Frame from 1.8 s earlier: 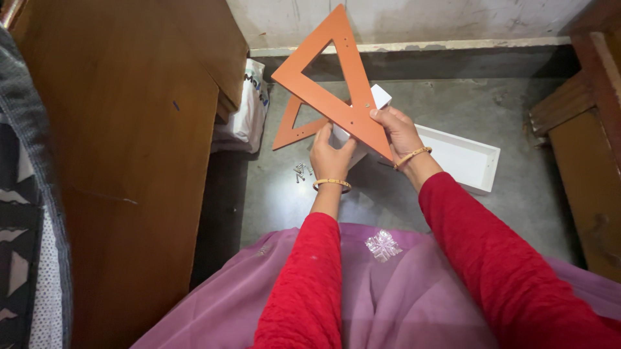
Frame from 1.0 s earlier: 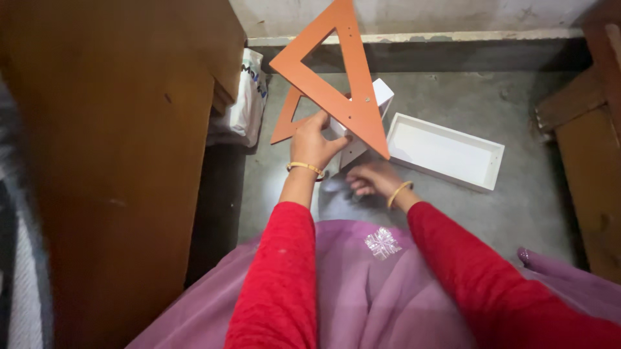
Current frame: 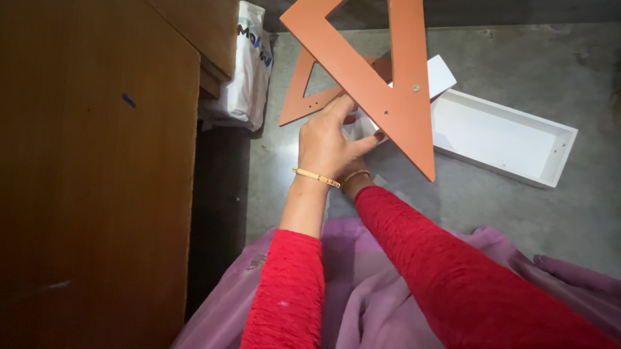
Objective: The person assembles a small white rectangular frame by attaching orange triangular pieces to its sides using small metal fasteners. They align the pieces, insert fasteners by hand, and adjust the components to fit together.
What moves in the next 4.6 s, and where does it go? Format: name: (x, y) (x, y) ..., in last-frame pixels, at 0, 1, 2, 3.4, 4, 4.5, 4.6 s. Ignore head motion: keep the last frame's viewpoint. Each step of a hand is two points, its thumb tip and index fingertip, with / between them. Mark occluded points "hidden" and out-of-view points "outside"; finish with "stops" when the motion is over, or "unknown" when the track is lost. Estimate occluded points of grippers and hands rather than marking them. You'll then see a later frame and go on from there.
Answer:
orange triangular panel: (369, 89) (373, 67) (378, 86) (391, 93) (388, 88) (372, 76) (375, 77)
white rectangular tray: (403, 102) (408, 118) (417, 137) (417, 144) (436, 146) (432, 153) (456, 147)
left hand: (381, 138)/(365, 96) (381, 130)/(367, 89) (395, 149)/(377, 119) (396, 145)/(376, 122) (391, 144)/(374, 117) (423, 136)/(378, 116) (440, 136)/(395, 117)
right hand: (315, 155)/(317, 129) (474, 142)/(463, 137) (396, 153)/(397, 145) (409, 166)/(395, 154) (438, 155)/(441, 109) (467, 63)/(466, 44) (473, 47)/(477, 28)

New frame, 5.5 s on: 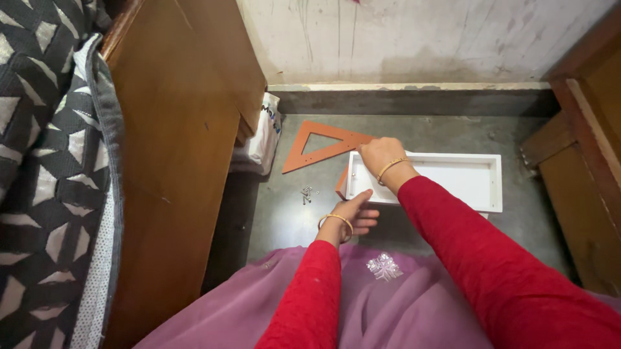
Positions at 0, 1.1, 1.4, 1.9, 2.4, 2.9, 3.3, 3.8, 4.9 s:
orange triangular panel: (343, 181) (337, 176) (342, 176) (351, 167) (352, 159) (341, 162) (341, 170) (338, 180) (340, 185)
white rectangular tray: (427, 180) (415, 179) (418, 177) (417, 182) (418, 176) (414, 174) (416, 189) (419, 199) (423, 210)
left hand: (370, 192)/(370, 205) (346, 184)/(344, 185) (351, 183)/(348, 188) (357, 187)/(354, 194) (355, 179)/(346, 187) (348, 170)/(342, 186) (347, 174)/(342, 181) (343, 187)/(338, 194) (345, 192)/(344, 194)
right hand: (369, 153)/(367, 154) (365, 155)/(365, 150) (378, 236)/(369, 237) (334, 222)/(335, 217) (319, 209)/(321, 205) (316, 222)/(321, 219) (358, 194)/(359, 199) (358, 193)/(366, 196) (354, 202)/(358, 202)

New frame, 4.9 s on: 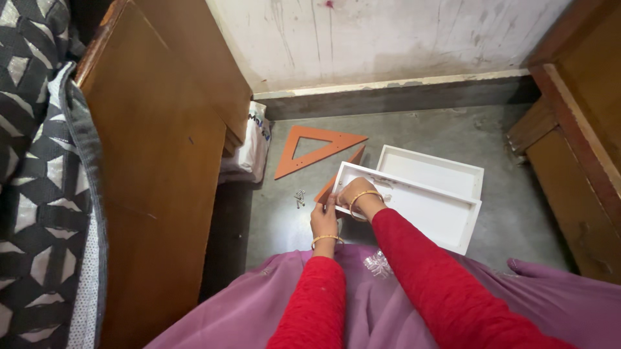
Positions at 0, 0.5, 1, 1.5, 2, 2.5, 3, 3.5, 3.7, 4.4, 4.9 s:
right hand: (343, 203)/(347, 203) (336, 197)/(338, 199) (336, 195)/(347, 197) (335, 200)/(338, 202) (339, 199)/(341, 202) (338, 199)/(341, 202) (335, 197)/(345, 198) (336, 195)/(346, 197) (338, 198)/(345, 199) (339, 190)/(340, 192) (343, 199)/(334, 196)

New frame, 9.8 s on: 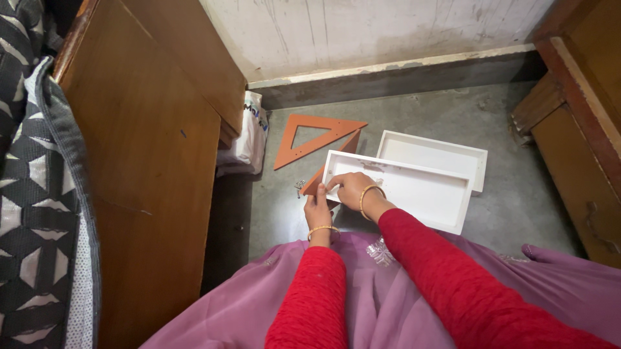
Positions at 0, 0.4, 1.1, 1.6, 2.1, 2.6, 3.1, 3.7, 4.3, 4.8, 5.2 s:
orange triangular panel: (314, 180) (314, 180) (314, 180) (313, 181) (314, 181) (314, 182) (317, 182) (324, 181) (325, 180) (326, 178) (326, 167)
white rectangular tray: (399, 191) (398, 192) (397, 192) (397, 190) (398, 191) (399, 191) (399, 191) (407, 196) (409, 196) (410, 198) (390, 204)
left hand: (321, 185)/(324, 183) (320, 185)/(324, 185) (320, 185)/(324, 186) (319, 186)/(323, 184) (320, 187)/(324, 186) (320, 188)/(325, 187) (322, 188)/(324, 185) (328, 188)/(326, 186) (331, 185)/(331, 185) (331, 184)/(330, 184) (331, 172)/(331, 173)
right hand: (343, 191)/(329, 188) (343, 190)/(330, 189) (342, 189)/(329, 185) (342, 191)/(328, 189) (329, 192)/(330, 191) (329, 186)/(333, 194) (331, 190)/(334, 195) (333, 186)/(340, 190) (337, 186)/(341, 188) (339, 176)/(342, 177) (364, 166)/(365, 148)

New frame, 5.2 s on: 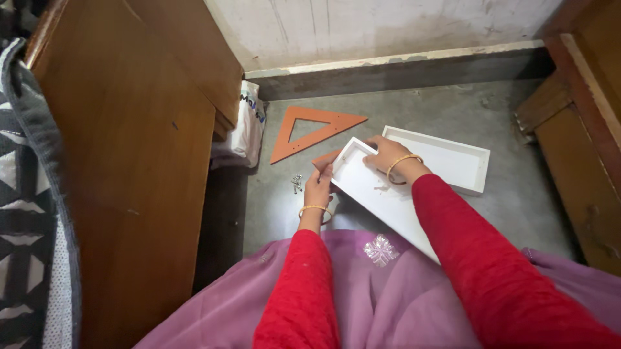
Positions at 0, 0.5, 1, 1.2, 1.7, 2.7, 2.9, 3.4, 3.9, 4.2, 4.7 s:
orange triangular panel: (326, 160) (411, 63) (448, 109) (422, 124) (409, 124) (425, 152) (423, 155) (435, 146) (434, 144) (438, 146) (444, 142)
white rectangular tray: (390, 201) (364, 138) (362, 116) (340, 132) (333, 140) (371, 123) (381, 115) (391, 112) (389, 104) (393, 109) (388, 117)
orange triangular panel: (310, 138) (310, 138) (310, 138) (310, 138) (310, 138) (310, 138) (310, 138) (295, 132) (299, 128) (301, 82) (326, 126)
left hand: (331, 166)/(331, 167) (297, 120)/(298, 124) (290, 114)/(295, 114) (273, 127)/(278, 134) (272, 141)/(277, 146) (310, 121)/(317, 125) (301, 126)/(309, 127) (328, 141)/(317, 126) (319, 129)/(316, 124) (307, 112)/(295, 99) (316, 133)/(318, 124)
right hand: (365, 161)/(367, 142) (400, 117)/(398, 113) (391, 138)/(396, 137) (368, 154)/(372, 152) (364, 156)/(365, 153) (425, 115)/(435, 119) (436, 112)/(445, 113) (444, 107)/(451, 102) (444, 103)/(449, 100) (448, 103)/(454, 106) (448, 102)/(457, 103)

